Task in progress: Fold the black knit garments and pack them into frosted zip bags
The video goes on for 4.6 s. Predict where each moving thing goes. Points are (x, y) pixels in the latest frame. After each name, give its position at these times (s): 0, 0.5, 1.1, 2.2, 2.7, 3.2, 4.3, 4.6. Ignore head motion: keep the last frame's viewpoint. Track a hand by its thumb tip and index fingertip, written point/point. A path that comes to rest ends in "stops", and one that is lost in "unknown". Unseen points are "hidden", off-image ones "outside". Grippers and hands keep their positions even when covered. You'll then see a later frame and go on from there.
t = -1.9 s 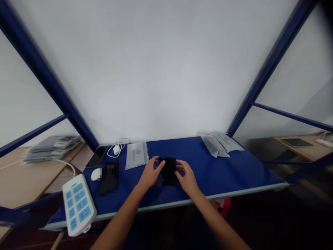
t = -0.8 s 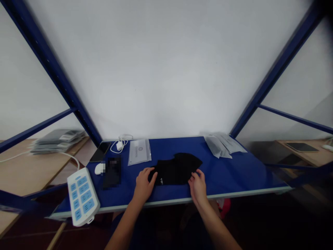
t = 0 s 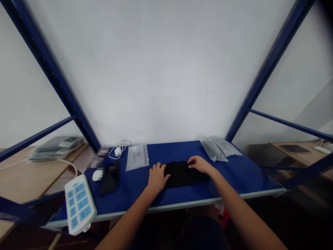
black knit garment: (183, 174) (184, 171) (178, 168) (180, 158) stops
frosted zip bag: (213, 149) (213, 149) (213, 149) (199, 148) (167, 177) (166, 173) (164, 179) (161, 180)
left hand: (169, 173)/(167, 166) (173, 162)/(172, 161) (173, 188)/(174, 188) (170, 169)/(168, 162) (154, 164)/(153, 163) (152, 167)/(149, 162) (145, 172)/(146, 173) (150, 183)/(147, 170)
right hand: (190, 167)/(188, 164) (188, 161)/(186, 160) (195, 183)/(192, 181) (204, 153)/(204, 149) (183, 179)/(179, 175) (183, 164)/(181, 164) (183, 169)/(182, 171) (177, 173)/(172, 173)

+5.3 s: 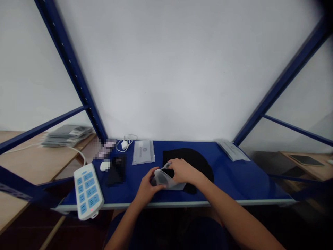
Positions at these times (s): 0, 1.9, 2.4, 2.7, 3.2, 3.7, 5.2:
black knit garment: (169, 174) (191, 169) (169, 172) (171, 174) (174, 177) (181, 177) (182, 183)
frosted zip bag: (168, 181) hidden (143, 151) stops
right hand: (169, 182)/(168, 174) (191, 160)/(191, 160) (165, 177)/(172, 167) (183, 172)/(184, 164) (181, 175)/(185, 163) (189, 169)/(188, 159) (207, 169)/(205, 171)

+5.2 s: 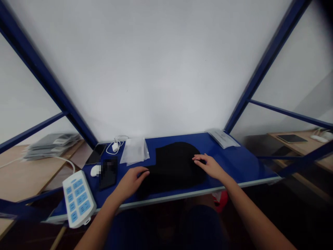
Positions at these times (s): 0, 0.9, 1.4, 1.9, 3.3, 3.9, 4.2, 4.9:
black knit garment: (172, 178) (177, 164) stops
frosted zip bag with logo: (223, 138) (223, 138) (223, 138) (213, 134) (159, 168) (155, 168) stops
left hand: (149, 172)/(151, 174) (160, 171)/(163, 174) (176, 170)/(173, 158) (178, 170)/(174, 157) (144, 166)/(146, 166) (137, 167)/(140, 168) (141, 167)/(143, 166) (146, 172)/(139, 158)
right hand: (196, 161)/(195, 163) (206, 161)/(203, 164) (193, 158)/(192, 154) (219, 139)/(219, 138) (166, 161)/(165, 156) (175, 157)/(173, 158) (168, 160)/(161, 163) (159, 162)/(157, 162)

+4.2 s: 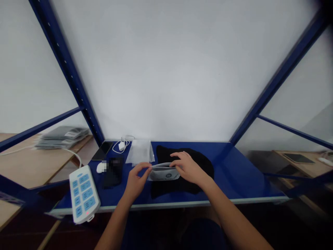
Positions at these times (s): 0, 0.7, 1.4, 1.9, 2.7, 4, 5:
black knit garment: hidden (167, 162) (176, 169) (186, 177) (171, 169) (189, 169) (187, 141)
frosted zip bag with logo: (164, 172) (164, 171) (175, 166) (165, 174) (142, 149) stops
left hand: (151, 168)/(152, 168) (155, 174)/(147, 159) (169, 179)/(166, 169) (160, 176)/(162, 173) (155, 155)/(152, 150) (172, 166)/(170, 161) (169, 154)/(171, 152)
right hand: (178, 164)/(171, 166) (169, 165)/(166, 165) (184, 163)/(181, 165) (187, 164)/(184, 162) (176, 164)/(176, 162) (214, 162)/(216, 156) (218, 149)/(210, 148)

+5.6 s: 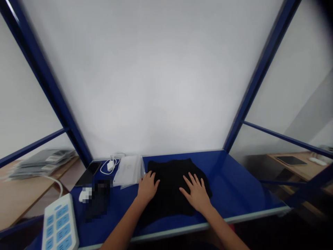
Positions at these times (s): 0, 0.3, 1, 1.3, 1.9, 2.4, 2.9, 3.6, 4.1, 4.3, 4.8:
black knit garment: (173, 184) (174, 187) (173, 182) (172, 180) (172, 181) (175, 179) (178, 182) (168, 188) (174, 185) (179, 181) (176, 190)
right hand: (181, 188)/(184, 176) (184, 178)/(184, 172) unknown

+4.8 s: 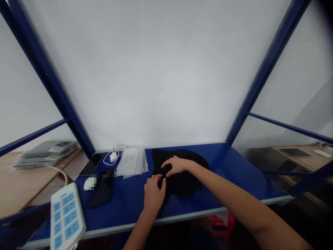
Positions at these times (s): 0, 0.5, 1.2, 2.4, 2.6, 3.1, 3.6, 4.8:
black knit garment: (180, 179) (177, 180) (167, 186) (172, 197) (168, 187) (168, 177) (173, 173) (174, 176)
frosted zip bag with logo: (131, 161) (131, 161) (131, 161) (131, 161) (131, 161) (131, 161) (130, 160) (161, 181)
left hand: (166, 180)/(165, 177) (162, 177)/(160, 175) (161, 171)/(163, 168) (169, 199)/(171, 189) (168, 188)/(166, 184) (168, 176)/(163, 174) (138, 162)/(138, 163) (159, 175)/(159, 178)
right hand: (167, 176)/(162, 168) (160, 173)/(158, 168) (174, 172)/(169, 166) (178, 199)/(171, 190) (175, 187)/(173, 174) (169, 169)/(172, 161) (174, 172)/(175, 161) (175, 169)/(183, 162)

